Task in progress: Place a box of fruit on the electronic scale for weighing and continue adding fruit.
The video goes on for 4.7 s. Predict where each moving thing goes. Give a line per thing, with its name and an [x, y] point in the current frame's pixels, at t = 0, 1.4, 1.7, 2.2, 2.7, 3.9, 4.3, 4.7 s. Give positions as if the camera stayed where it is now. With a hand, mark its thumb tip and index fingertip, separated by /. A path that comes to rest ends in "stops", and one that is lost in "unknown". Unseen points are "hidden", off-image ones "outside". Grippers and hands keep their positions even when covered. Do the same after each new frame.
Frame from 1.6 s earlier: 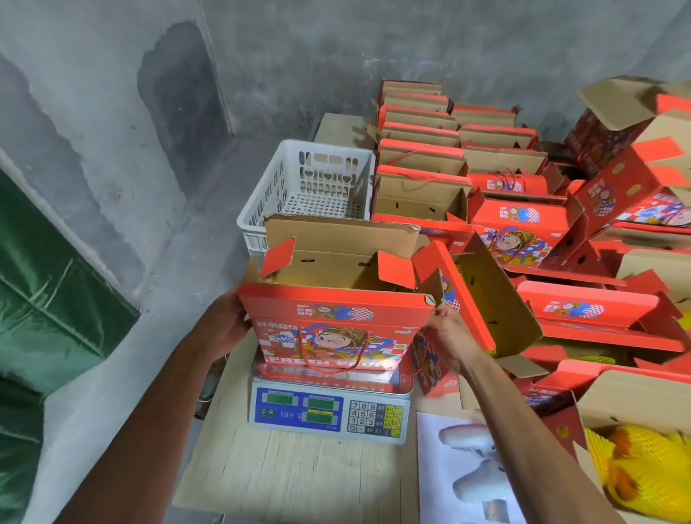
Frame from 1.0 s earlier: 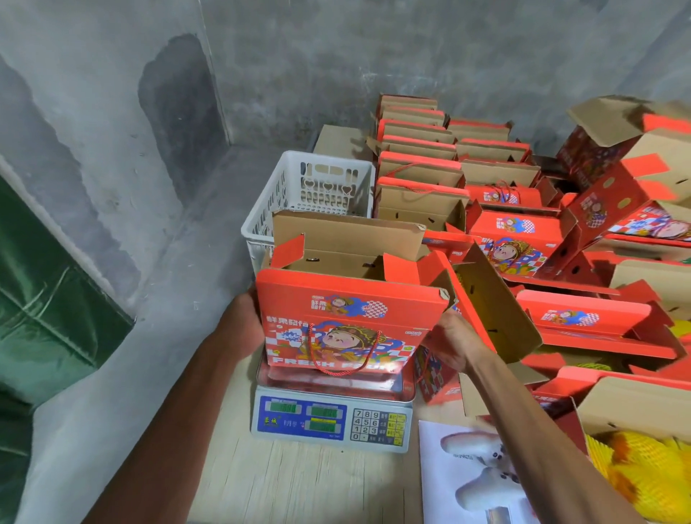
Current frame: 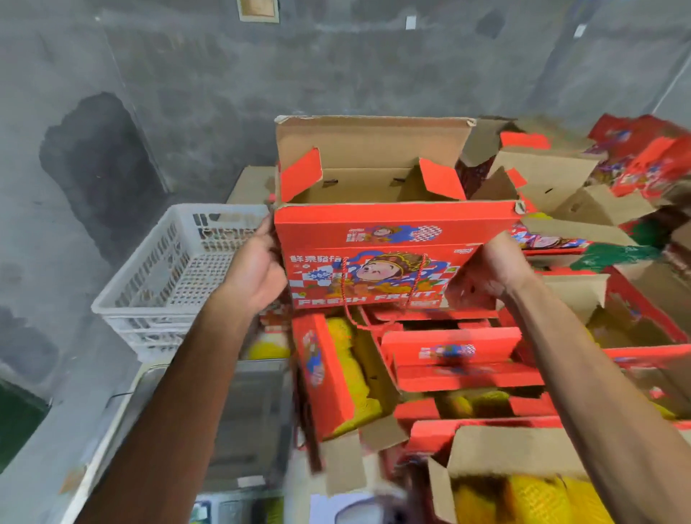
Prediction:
red fruit gift box: [383, 232] [427, 267] [423, 278] [417, 287] [422, 278] [427, 282] stops
red fruit gift box: [409, 258] [409, 258] [409, 258] [409, 258] [409, 258] [408, 250] [405, 234] [422, 205]
left hand: [286, 231]/[297, 219] [378, 253]/[387, 259] [388, 245]/[393, 270] [383, 254]/[383, 275] [404, 252]/[407, 253] [399, 249]/[398, 241] [408, 240]/[412, 236] [418, 210]/[425, 197]
right hand: [457, 229]/[452, 233] [491, 251]/[477, 253] [470, 264]/[470, 272] [465, 262]/[459, 275] [477, 240]/[476, 240] [421, 226]/[418, 227] [424, 201]/[421, 200] [440, 145]/[436, 147]

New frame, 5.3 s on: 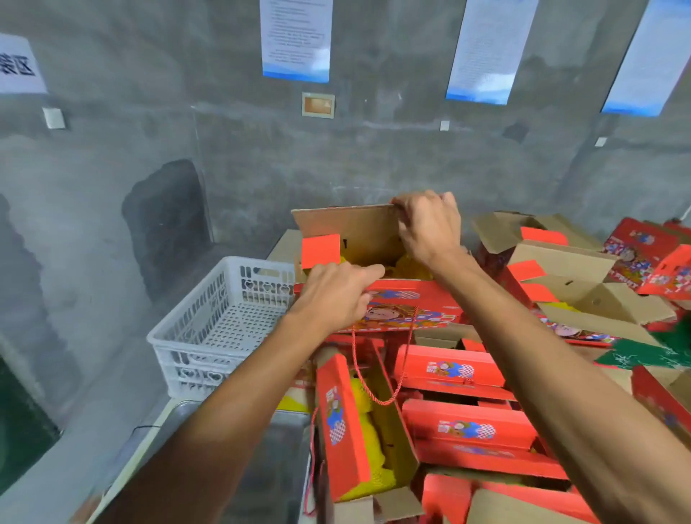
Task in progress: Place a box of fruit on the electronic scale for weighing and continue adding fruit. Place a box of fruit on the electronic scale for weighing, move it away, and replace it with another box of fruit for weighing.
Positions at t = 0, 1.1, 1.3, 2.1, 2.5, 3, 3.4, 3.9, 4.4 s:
red fruit gift box: [378, 283] [189, 427] [199, 437] [177, 463] [179, 455] stops
left hand: [373, 289]/[376, 273] [150, 437]/[133, 429] [160, 444]/[150, 434] [125, 460]/[119, 469] outside outside outside outside [54, 420]/[95, 413]
right hand: [402, 208]/[394, 205] [213, 346]/[216, 335] [223, 354]/[225, 346] [194, 428]/[198, 415] outside outside outside outside [257, 456]/[272, 437]

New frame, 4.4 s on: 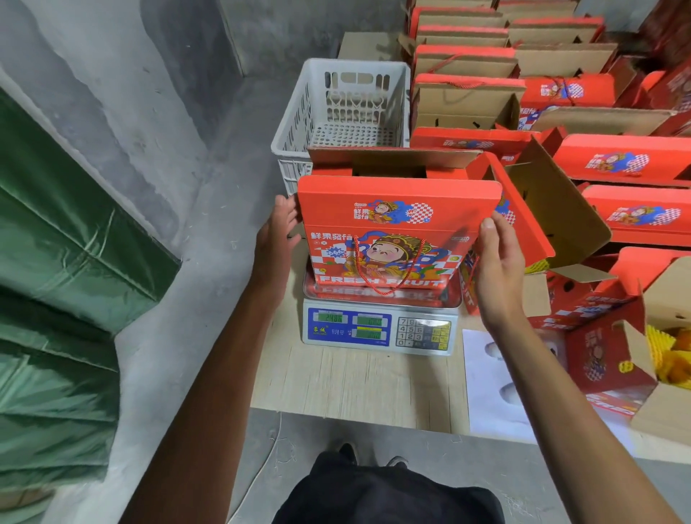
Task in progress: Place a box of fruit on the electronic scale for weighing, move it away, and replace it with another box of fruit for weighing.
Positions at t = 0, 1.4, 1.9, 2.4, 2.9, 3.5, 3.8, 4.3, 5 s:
red fruit gift box: [389, 230] [392, 230] [392, 230] [391, 228] [389, 230] [393, 206] [421, 155] [516, 98] [659, 4]
left hand: [281, 197]/[305, 195] [304, 164]/[328, 187] [305, 168]/[328, 191] [305, 172]/[329, 195] [311, 189]/[332, 207] [306, 172]/[331, 181] [316, 106]/[342, 118] [427, 34]/[467, 37] outside
right hand: [487, 223]/[482, 212] [481, 188]/[457, 193] [479, 196]/[459, 199] [474, 211]/[458, 215] [470, 208]/[448, 212] [495, 186]/[458, 183] [548, 124]/[503, 120] [646, 68]/[606, 55] outside

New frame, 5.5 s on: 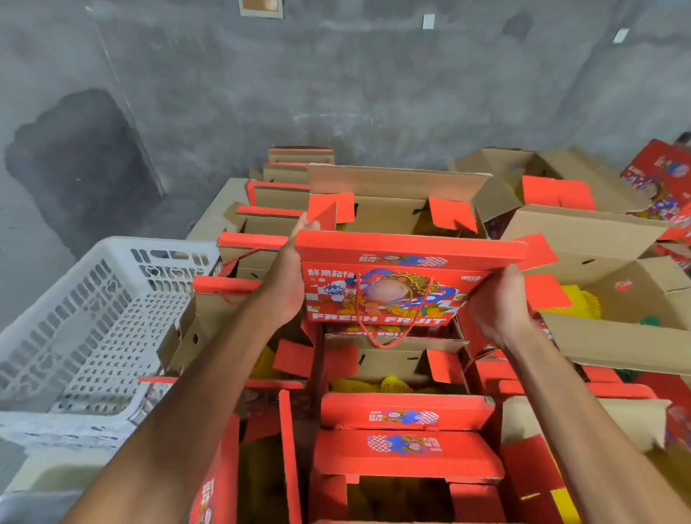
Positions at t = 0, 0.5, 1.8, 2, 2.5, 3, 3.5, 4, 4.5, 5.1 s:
red fruit gift box: [397, 261] [408, 269] [389, 299] [384, 303] [380, 311] [381, 313] [381, 312] [389, 316] [387, 321] [387, 321]
red fruit gift box: [381, 244] [381, 244] [381, 244] [381, 244] [381, 244] [381, 244] [381, 244] [381, 244] [381, 259] [377, 277]
left hand: [317, 226]/[311, 217] [340, 237]/[335, 227] [358, 269]/[354, 277] [361, 276]/[340, 283] [344, 302]/[335, 316] [396, 318]/[376, 331] [399, 327]/[377, 335] [403, 302]/[385, 314] [375, 279]/[374, 264] [372, 293]/[380, 285]
right hand: [488, 265]/[475, 265] [487, 265]/[470, 257] [436, 278]/[436, 298] [416, 288]/[430, 309] [410, 302]/[425, 314] [411, 308]/[425, 313] [429, 294]/[442, 319] [425, 277]/[422, 274] [397, 282]/[403, 279] [398, 257]/[396, 242]

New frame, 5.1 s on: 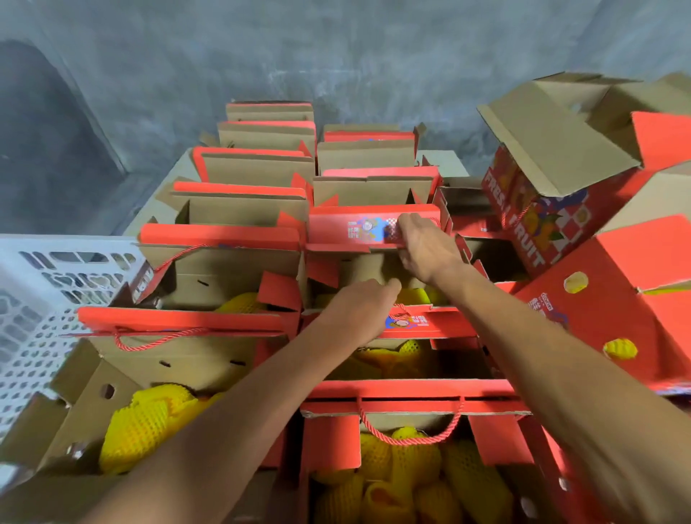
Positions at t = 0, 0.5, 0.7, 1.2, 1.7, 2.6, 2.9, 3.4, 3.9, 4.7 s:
red fruit gift box: [383, 297] [385, 297] [387, 295] [391, 295] [393, 273] [381, 290] [393, 279] stops
left hand: [372, 307]/[383, 293] [378, 308]/[380, 298] [381, 302]/[387, 293] [376, 299]/[374, 293] [383, 278]/[389, 261] [385, 317]/[395, 299] [391, 351]/[403, 315] outside outside outside/[674, 421]
right hand: [407, 250]/[403, 228] [407, 254]/[396, 246] [408, 251]/[396, 243] [407, 262]/[395, 254] [420, 226]/[404, 220] [405, 266]/[401, 270] [445, 304]/[436, 289] outside outside outside

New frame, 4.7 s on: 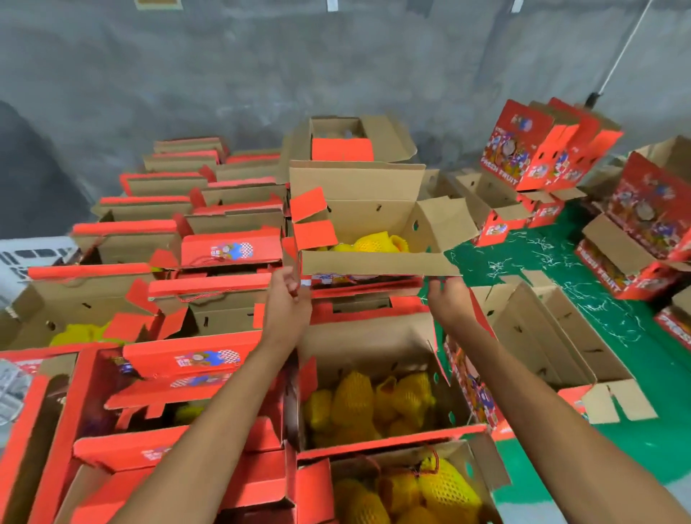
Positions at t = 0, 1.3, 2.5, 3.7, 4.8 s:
red fruit box with side holes: [343, 145] [340, 148] [327, 91] outside outside
left hand: [301, 288]/[297, 275] [276, 157]/[305, 168] [277, 75]/[280, 77] outside outside
right hand: [434, 281]/[436, 275] [398, 147]/[386, 169] [370, 70]/[373, 73] outside outside

